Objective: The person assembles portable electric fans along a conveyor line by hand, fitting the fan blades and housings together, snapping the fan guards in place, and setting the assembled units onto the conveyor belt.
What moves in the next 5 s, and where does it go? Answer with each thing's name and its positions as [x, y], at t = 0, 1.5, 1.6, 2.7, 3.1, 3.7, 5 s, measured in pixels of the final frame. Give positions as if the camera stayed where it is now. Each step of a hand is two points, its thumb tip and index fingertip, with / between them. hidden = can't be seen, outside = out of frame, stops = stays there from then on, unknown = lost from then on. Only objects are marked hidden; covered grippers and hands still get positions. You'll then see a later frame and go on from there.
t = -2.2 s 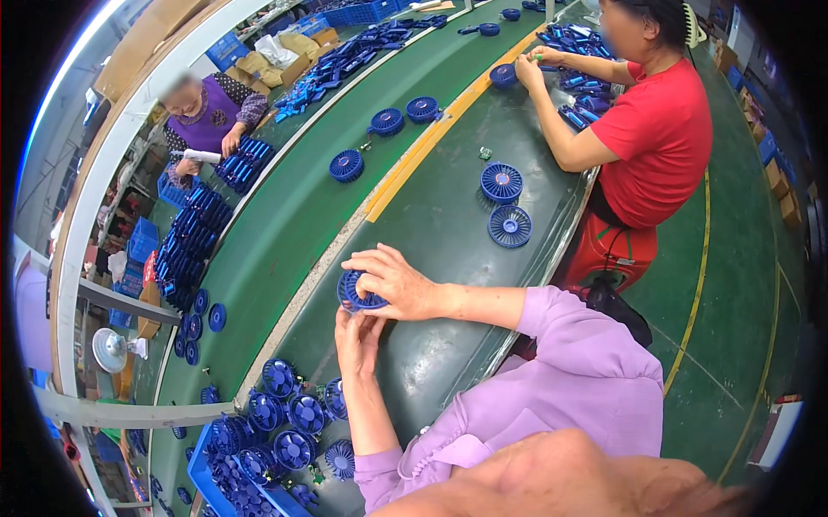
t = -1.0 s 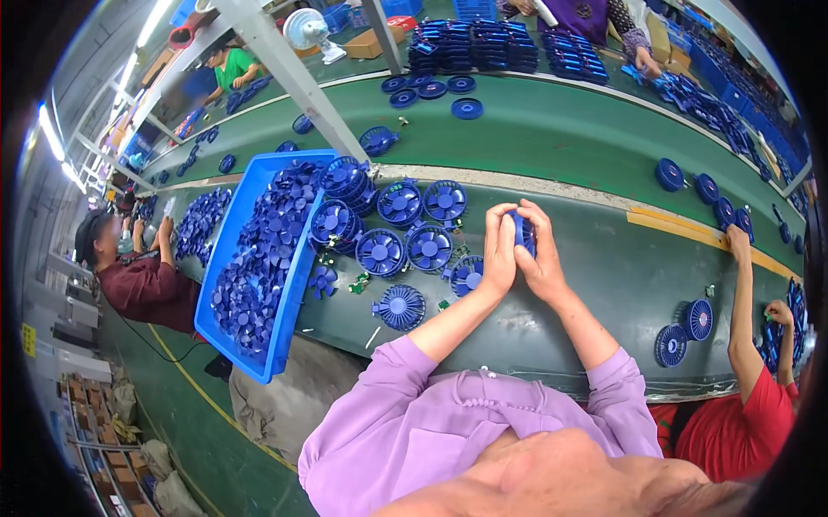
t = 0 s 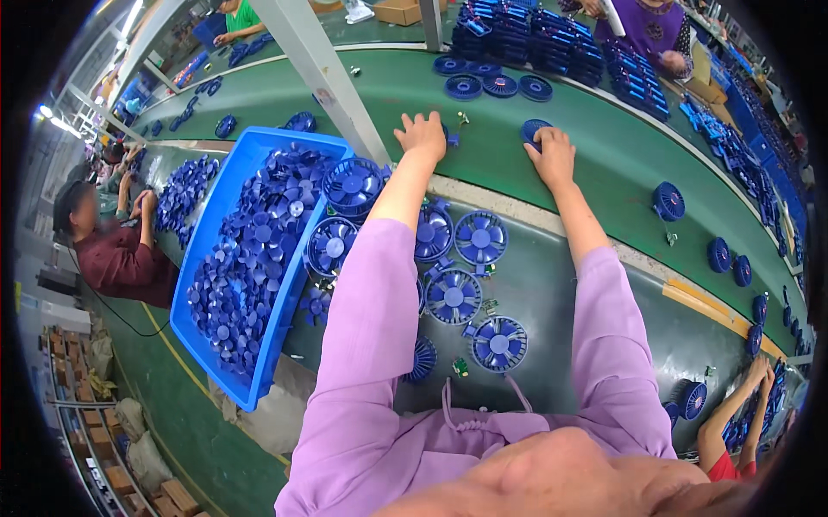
blue fan housing: [437, 134] [544, 238] [539, 237] [677, 219] stops
round blue fan guard: [536, 132] [542, 219] [540, 218] hidden hidden hidden hidden
round blue fan guard: [450, 65] [450, 65] [450, 65] [450, 65] [450, 65] [450, 65] [560, 94]
round blue fan guard: [499, 85] [499, 85] [499, 85] [499, 85] [499, 85] [586, 113] [521, 292]
left hand: [429, 130]/[430, 116] [508, 181]/[495, 160] [510, 178]/[493, 157] [343, 313]/[310, 287] [298, 325]/[281, 310] [400, 372]/[389, 348] [398, 374]/[395, 349]
right hand: [525, 149]/[535, 139] [517, 203]/[511, 168] [516, 200]/[511, 167] [593, 181]/[599, 168] [593, 189]/[601, 175] [569, 130]/[577, 93] [547, 106]/[555, 90]

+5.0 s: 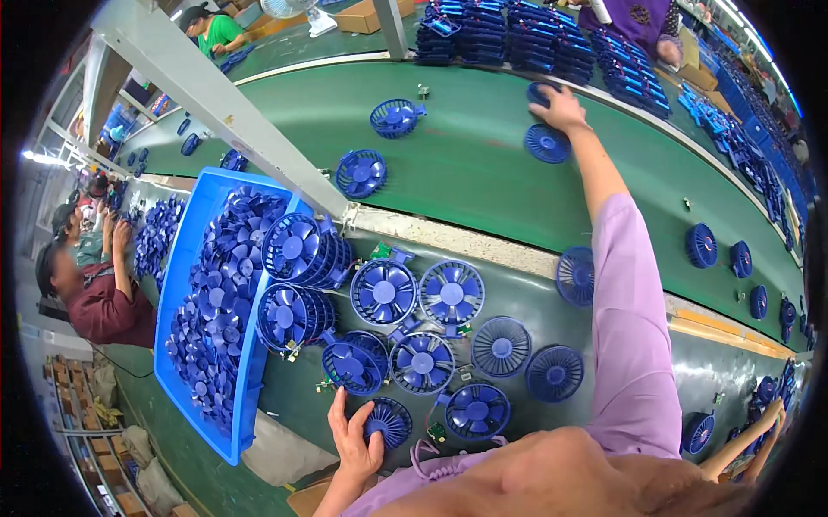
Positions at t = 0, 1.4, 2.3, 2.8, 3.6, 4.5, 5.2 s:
blue fan housing: [395, 118] [435, 117] [427, 409] [452, 414] [522, 447] [570, 461] [736, 373]
blue fan housing: [361, 172] [361, 172] [361, 172] [361, 172] [361, 172] [361, 172] [523, 196]
round blue fan guard: [543, 94] [426, 113] [441, 442] [486, 420] [507, 398] [541, 381] hidden
round blue fan guard: [577, 275] [577, 275] [577, 275] [577, 275] [577, 275] [577, 275] [531, 309]
left hand: [374, 430]/[367, 406] [387, 425]/[376, 401] [353, 362]/[435, 347] [389, 343]/[427, 324] [449, 359]/[470, 333] [509, 356]/[523, 340] [512, 195]/[491, 190]
right hand: [529, 109]/[537, 90] [428, 142]/[425, 108] [455, 439]/[431, 408] [469, 402]/[479, 355] [482, 421]/[509, 321] [527, 353]/[512, 306] [531, 347]/[552, 293]

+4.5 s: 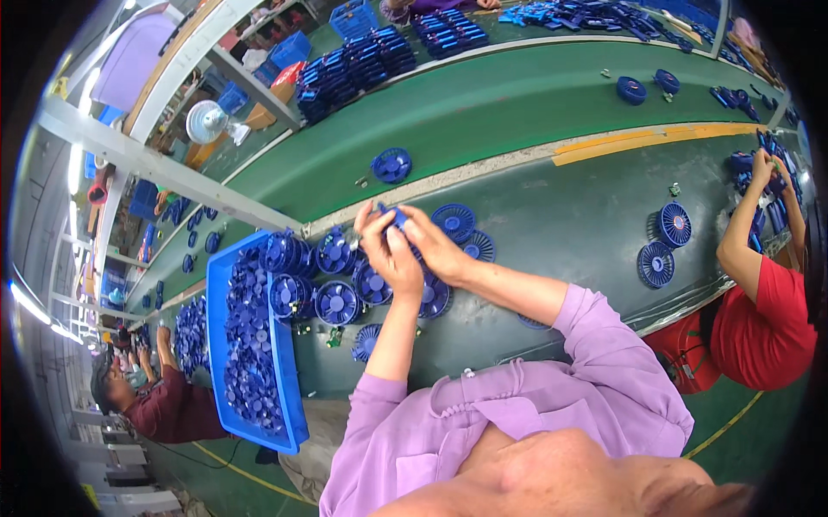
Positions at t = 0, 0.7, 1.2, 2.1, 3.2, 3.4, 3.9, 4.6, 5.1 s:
blue fan housing: [399, 230] [491, 116] stops
blue fan housing: [391, 165] [409, 161] [427, 168] [425, 208] [539, 113] stops
blue fan housing: [373, 231] [373, 231] [373, 231] [373, 231] [371, 235] [352, 221] [409, 211] [392, 227] [369, 243]
round blue fan guard: [453, 222] [444, 222] [459, 177] [435, 204] hidden hidden hidden hidden hidden
round blue fan guard: [418, 248] [418, 248] [418, 248] [418, 248] [418, 249] [427, 233] [431, 206] [417, 220] [408, 227]
left hand: [390, 228]/[392, 216] [395, 164]/[386, 170] [414, 155]/[410, 155] [427, 211]/[418, 197] [381, 219]/[385, 213] [344, 206]/[339, 200] [405, 215]/[408, 209] [383, 219]/[394, 204] [395, 224]/[388, 210]
right hand: [404, 223]/[391, 210] [447, 240]/[436, 197] [461, 178]/[457, 166] [442, 217]/[429, 184] [444, 263]/[420, 247] [444, 242]/[435, 225] [434, 204]/[429, 168] [425, 260]/[413, 188] [413, 239]/[408, 196]

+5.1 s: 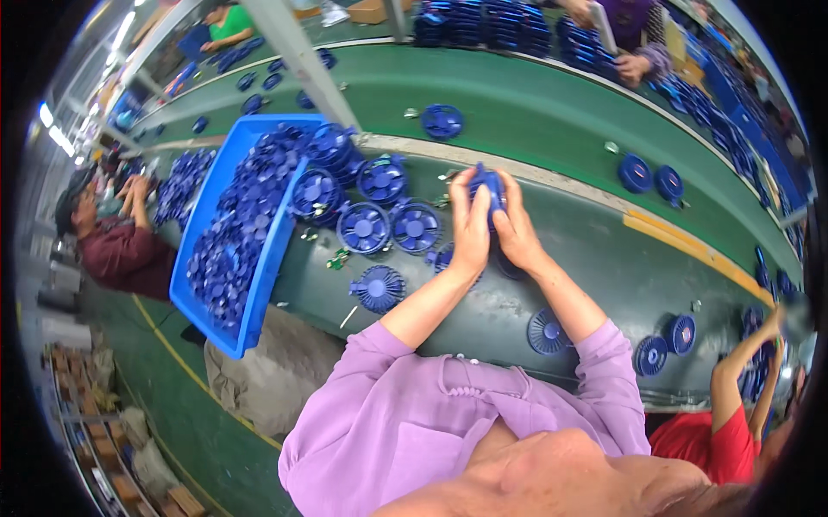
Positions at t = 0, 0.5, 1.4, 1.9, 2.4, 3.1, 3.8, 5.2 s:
blue fan housing: [485, 200] [509, 160] [632, 160] stops
blue fan housing: [441, 121] [441, 121] [494, 152] [510, 206] [501, 210] [498, 190] [601, 154] [601, 154]
blue fan housing: [446, 261] [446, 261] [446, 261] [446, 261] [446, 261] [446, 261] [461, 268] [488, 250]
round blue fan guard: [493, 200] [519, 159] hidden hidden hidden hidden hidden hidden
round blue fan guard: [508, 264] [508, 264] [545, 204] [519, 208] [514, 212] [508, 187] hidden hidden
round blue fan guard: [547, 331] [547, 331] [547, 331] [547, 331] [547, 331] [547, 331] [547, 331] [490, 249]
left hand: [477, 188]/[474, 171] [514, 152]/[501, 136] [480, 132]/[480, 131] [494, 179]/[515, 179] [510, 206]/[500, 185] [493, 189]/[491, 169] [469, 254]/[477, 243] [468, 217]/[494, 217]
right hand: [489, 213]/[498, 170] [524, 151]/[523, 136] [538, 211]/[539, 197] [511, 224]/[519, 180] [525, 213]/[505, 184] [505, 199]/[505, 167] [554, 313]/[555, 262] [483, 240]/[477, 215]

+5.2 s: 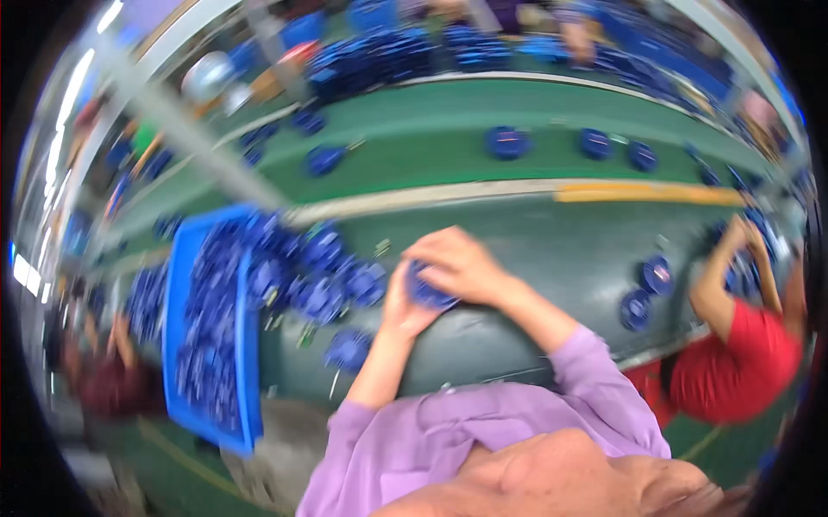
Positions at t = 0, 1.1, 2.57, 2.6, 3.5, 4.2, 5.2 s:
blue fan housing: [430, 284] [443, 285] [538, 139] stops
blue fan housing: [349, 350] [349, 350] [349, 350] [349, 350] [356, 345] [298, 257] [308, 248]
stack of blue fan housings: [323, 159] [323, 159] [323, 159] [323, 159] [323, 159] [323, 159] [382, 134]
left hand: [407, 258]/[432, 248] [383, 251]/[407, 242] [463, 301]/[464, 289] [461, 301]/[462, 290] [377, 351]/[333, 331] [270, 265]/[288, 250] [383, 274]/[373, 255]
right hand: [426, 274]/[411, 254] [419, 314]/[397, 266] [491, 177]/[500, 149] [489, 180]/[497, 154] [497, 171]/[496, 165] [498, 177]/[498, 172] [382, 152]/[387, 140]

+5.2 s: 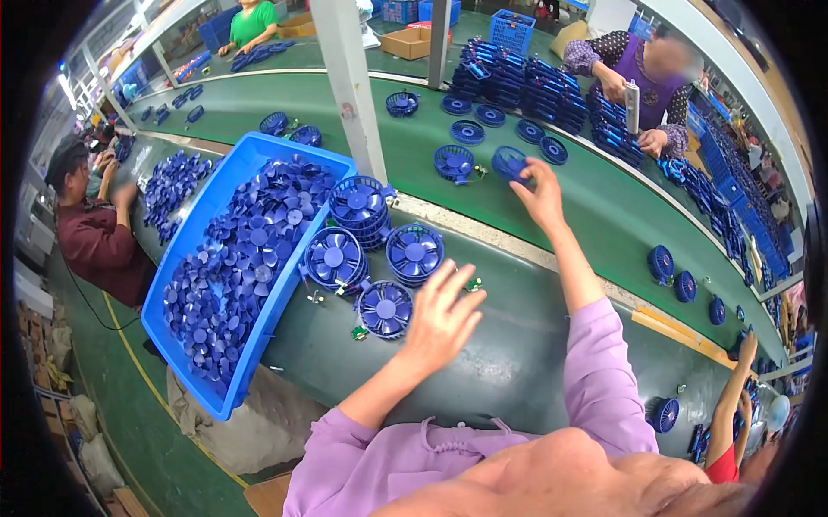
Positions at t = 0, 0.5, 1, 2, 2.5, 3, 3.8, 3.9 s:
stack of blue fan housings: [510, 164] [466, 149] [444, 94] [448, 115] [468, 117] [442, 222] [384, 257] [384, 257]
left hand: [473, 315]/[478, 294] [501, 395]/[509, 387] [497, 392]/[505, 386] [493, 399]/[507, 388] [499, 400]/[512, 393] [496, 390]/[503, 387] [478, 396]/[488, 388] [478, 396]/[489, 389]
right hand: [512, 186]/[523, 178] [467, 176]/[483, 156] [448, 112]/[469, 98] [450, 129]/[469, 111] [461, 130]/[486, 114] [455, 266]/[466, 213] [466, 201]/[458, 174] [522, 160]/[526, 138]

